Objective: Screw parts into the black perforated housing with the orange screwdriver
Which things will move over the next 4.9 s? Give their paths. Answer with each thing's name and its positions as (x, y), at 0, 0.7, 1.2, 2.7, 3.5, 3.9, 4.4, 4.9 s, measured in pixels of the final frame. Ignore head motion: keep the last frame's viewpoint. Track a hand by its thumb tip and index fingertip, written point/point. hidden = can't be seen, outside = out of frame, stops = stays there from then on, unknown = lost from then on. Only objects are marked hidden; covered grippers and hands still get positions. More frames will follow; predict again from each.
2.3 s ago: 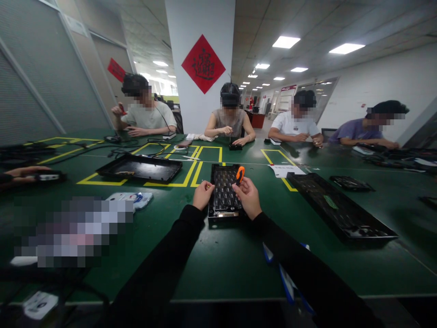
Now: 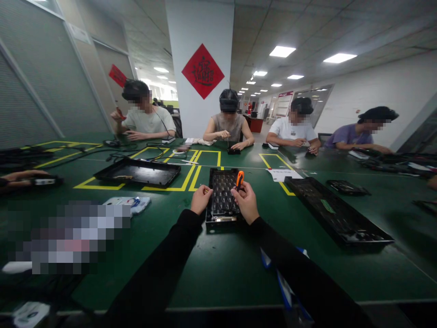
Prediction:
orange and black screwdriver: (238, 184) (235, 181) (219, 180) (278, 235) (241, 181) (249, 187) (245, 187) (245, 186)
right hand: (233, 190)/(237, 183) (234, 191)/(236, 181) (219, 191)/(218, 187) (280, 258)/(280, 248) (238, 182)/(236, 183) (246, 186)/(243, 187) (241, 189)/(238, 188) (240, 189)/(238, 189)

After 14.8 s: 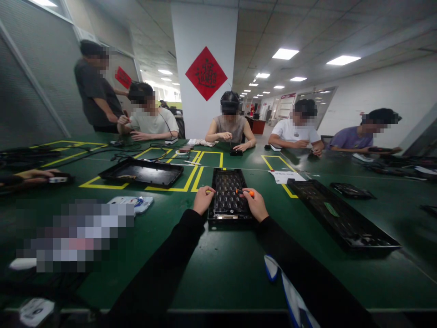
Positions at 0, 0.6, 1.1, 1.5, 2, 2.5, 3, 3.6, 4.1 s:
left hand: (212, 193)/(214, 193) (212, 193)/(214, 193) (212, 192)/(214, 193) (212, 193)/(214, 193) (212, 193)/(214, 193) (220, 192)/(220, 189) (223, 194)/(222, 190) (223, 196)/(223, 190) (222, 199)/(224, 193)
right hand: (246, 192)/(243, 190) (245, 193)/(243, 190) (248, 191)/(245, 189) (246, 192)/(243, 190) (244, 193)/(241, 192) (251, 190)/(246, 189) (250, 189)/(248, 188) (246, 190)/(242, 188) (237, 196)/(235, 193)

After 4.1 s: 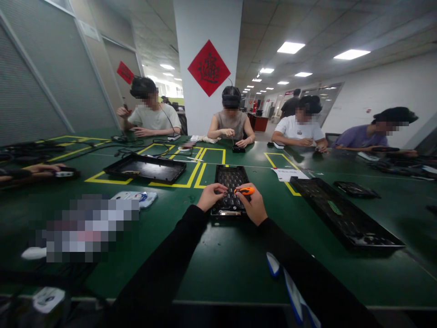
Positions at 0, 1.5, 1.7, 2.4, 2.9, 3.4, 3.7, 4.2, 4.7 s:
orange and black screwdriver: (244, 191) (254, 185) (252, 186) (254, 186) (249, 187) stops
left hand: (225, 195)/(227, 190) (219, 186)/(220, 188) (220, 187)/(220, 189) (220, 186)/(219, 190) (220, 187)/(220, 190) (220, 186)/(220, 190) (220, 186)/(220, 190) (233, 194)/(232, 191) (233, 196)/(233, 195)
right hand: (241, 193)/(238, 190) (250, 188)/(248, 190) (246, 190)/(245, 191) (249, 189)/(247, 190) (245, 191)/(244, 192) (244, 192)/(243, 193) (245, 191)/(245, 192) (249, 189)/(248, 188) (247, 190)/(245, 188)

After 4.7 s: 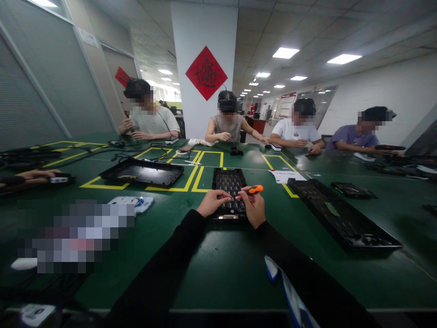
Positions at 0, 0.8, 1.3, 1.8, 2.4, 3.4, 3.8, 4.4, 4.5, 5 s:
left hand: (231, 199)/(231, 198) (228, 201)/(230, 192) (228, 201)/(230, 189) (228, 202)/(231, 192) (229, 202)/(232, 193) (213, 188)/(214, 186) (207, 186)/(215, 191) stops
right hand: (244, 193)/(242, 191) (244, 193)/(242, 191) (247, 190)/(245, 189) (250, 187)/(247, 188) (251, 186)/(248, 189) (254, 187)/(251, 191) (248, 189)/(247, 193) (244, 191)/(244, 193) stops

